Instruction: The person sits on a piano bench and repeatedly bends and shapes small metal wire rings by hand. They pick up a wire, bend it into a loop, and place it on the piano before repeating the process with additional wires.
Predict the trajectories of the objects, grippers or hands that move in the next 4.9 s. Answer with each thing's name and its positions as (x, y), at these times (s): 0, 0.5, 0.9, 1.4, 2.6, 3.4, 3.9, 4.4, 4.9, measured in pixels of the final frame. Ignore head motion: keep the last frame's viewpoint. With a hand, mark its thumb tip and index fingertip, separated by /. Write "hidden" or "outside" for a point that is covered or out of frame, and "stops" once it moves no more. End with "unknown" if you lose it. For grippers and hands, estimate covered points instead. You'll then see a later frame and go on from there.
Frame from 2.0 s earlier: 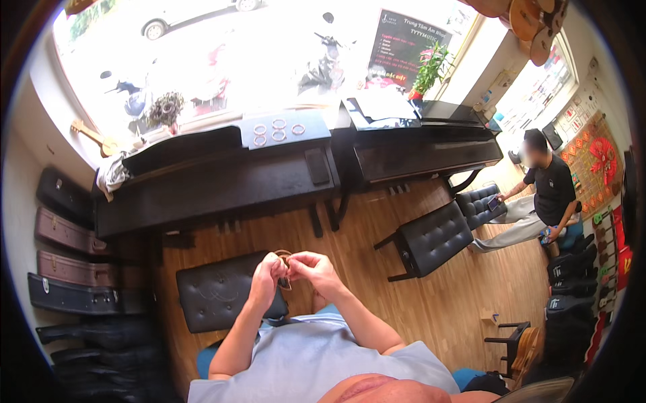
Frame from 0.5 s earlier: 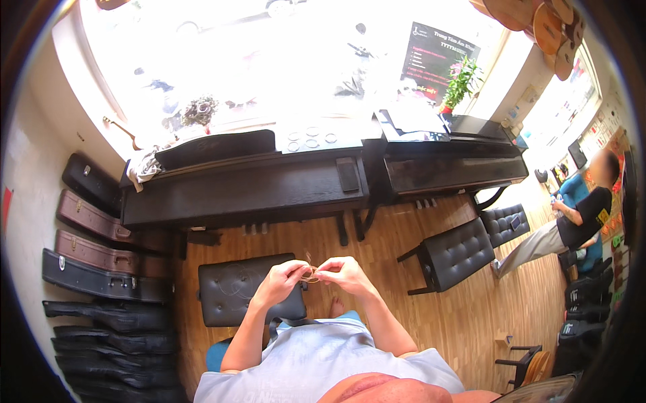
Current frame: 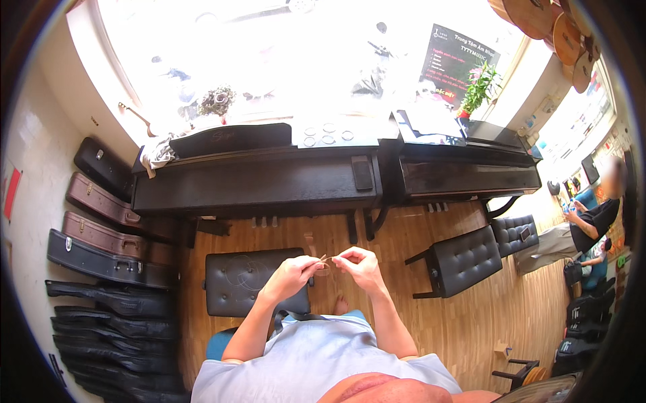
copper wire ring: (323, 265) (352, 268) (368, 253) (341, 273) (231, 296) (289, 276) (302, 275) (287, 277) (290, 278)
left hand: (319, 266)/(321, 264) (349, 256)/(349, 259) (357, 242)/(362, 249) (332, 256)/(337, 265) (218, 289)/(227, 298) (278, 263)/(283, 274) (292, 266)/(294, 276) (283, 267)/(286, 277) (282, 269)/(283, 279)
right hand: (335, 262)/(336, 262) (360, 257)/(355, 256) (380, 248)/(363, 246) (348, 257)/(340, 262) (263, 308)/(264, 312) (301, 278)/(293, 277) (296, 279)/(296, 263) (295, 264)/(293, 260) (300, 271)/(298, 274)

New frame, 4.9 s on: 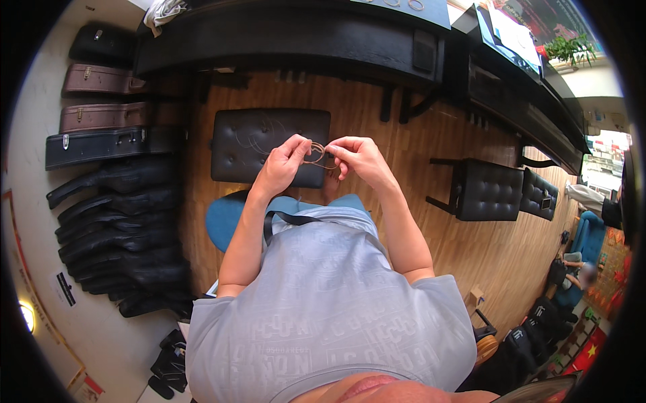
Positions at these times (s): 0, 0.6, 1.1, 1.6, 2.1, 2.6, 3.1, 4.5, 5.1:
copper wire ring: (316, 154) (308, 148) (313, 151) (320, 154) (325, 160) (329, 160) (332, 155) (324, 165) (326, 167)
left hand: (307, 141)/(307, 154) (297, 129)/(299, 144) (305, 135)/(310, 146) (310, 141)/(318, 151) (310, 144)/(316, 158) (314, 144)/(320, 158) (325, 148)/(332, 153) (319, 145)/(323, 142) (316, 151)/(321, 148)
right hand: (332, 147)/(327, 150) (330, 143)/(320, 145) (322, 150)/(322, 137) (327, 154)/(324, 140) (336, 155)/(323, 151) (344, 149)/(328, 153) (344, 147)/(340, 136) (338, 155)/(327, 159) (340, 153)/(330, 155)

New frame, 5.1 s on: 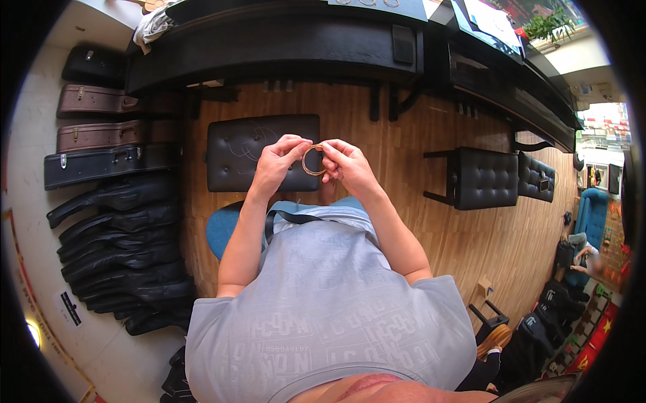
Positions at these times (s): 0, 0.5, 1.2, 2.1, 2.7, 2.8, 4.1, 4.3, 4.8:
copper wire ring: (315, 160) (315, 157) (321, 150) (318, 148) (325, 156) (325, 156) (330, 154) (327, 153) (323, 152)
left hand: (303, 146)/(309, 143) (307, 148)/(309, 141) (302, 144)/(315, 134) (306, 146)/(306, 142) (316, 148)/(318, 141) (316, 148)/(319, 142) (318, 157)/(321, 152) (315, 154)/(317, 149) (311, 151)/(314, 145)
right hand: (327, 144)/(317, 148) (326, 142)/(318, 145) (331, 137)/(324, 138) (329, 139)/(320, 143) (335, 154)/(319, 161) (335, 154)/(319, 161) (335, 143)/(335, 138) (335, 144)/(333, 139) (335, 146)/(329, 148)

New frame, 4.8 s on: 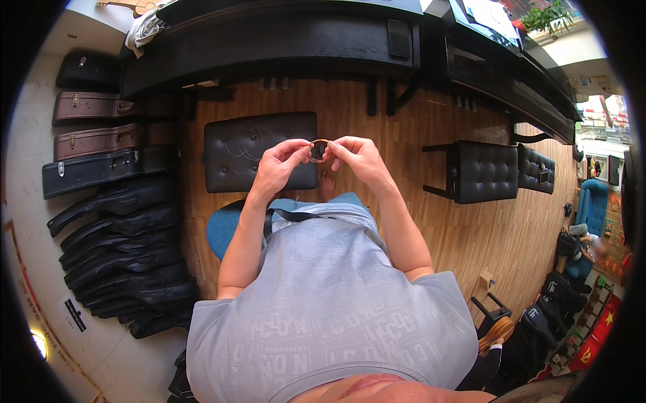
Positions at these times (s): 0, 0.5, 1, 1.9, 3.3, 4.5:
copper wire ring: (320, 151) (321, 150) (322, 147) (319, 143) (367, 65) outside
left hand: (308, 151)/(310, 144) (308, 151)/(313, 145) (306, 146)/(313, 142) (302, 143)/(308, 137) (229, 179)/(231, 181) (259, 163)/(260, 167)
right hand: (332, 146)/(326, 147) (338, 143)/(328, 144) (338, 139)/(328, 136) (334, 138)/(326, 137) (374, 71)/(375, 72) (355, 145)/(355, 149)

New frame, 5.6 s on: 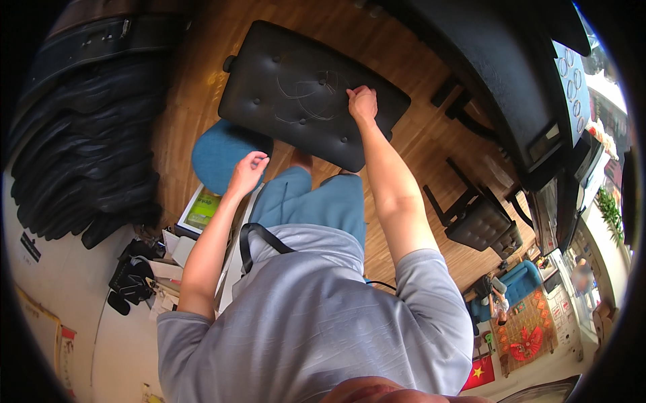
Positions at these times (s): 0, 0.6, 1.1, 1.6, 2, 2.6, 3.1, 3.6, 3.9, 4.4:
thin metal wire: (316, 96) (319, 96) (328, 99) (343, 118) (350, 136) (351, 157) (377, 153) (444, 205) (474, 199) (470, 269)
left hand: (267, 159)/(265, 156) (281, 160)/(278, 156) (278, 159)/(275, 156) (305, 144)/(304, 139) (319, 145)/(319, 124) (313, 135)/(308, 129) (310, 121)/(309, 103) (376, 140)/(375, 119) (423, 187)/(425, 178) (470, 274)/(475, 255)
right hand: (350, 91)/(357, 92) (350, 101)/(358, 106) (349, 100)/(349, 99) (350, 141)/(347, 138) (356, 150)/(352, 147) (390, 167)/(380, 161) (409, 174)/(400, 164) (445, 219)/(440, 215) (467, 249)/(463, 245) (469, 270)/(475, 263)

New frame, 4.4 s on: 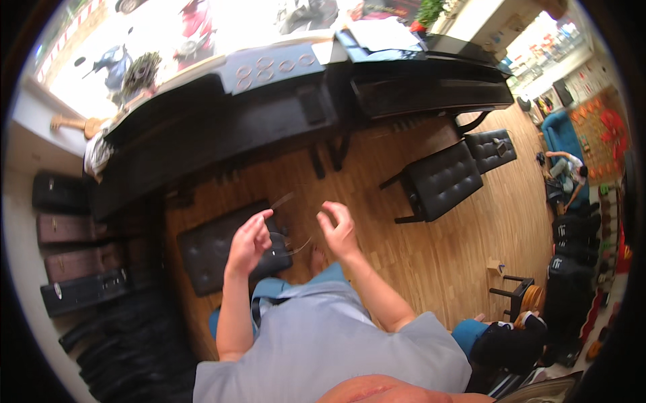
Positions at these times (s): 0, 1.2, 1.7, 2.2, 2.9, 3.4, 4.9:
thin metal wire: (283, 217) (275, 233) (265, 264) (263, 276) (235, 277) (258, 267) (260, 287)
left hand: (261, 219)/(269, 210) (257, 247)/(260, 241) (269, 271)/(267, 267) (260, 284)/(259, 280) (230, 267)/(234, 267) (265, 275)/(267, 271) (251, 285)/(254, 288)
right hand: (321, 217)/(326, 208) (308, 232)/(286, 230) (268, 268)/(265, 261) (270, 281)/(264, 275) (269, 300)/(265, 307) (259, 266)/(251, 257) (266, 293)/(268, 300)

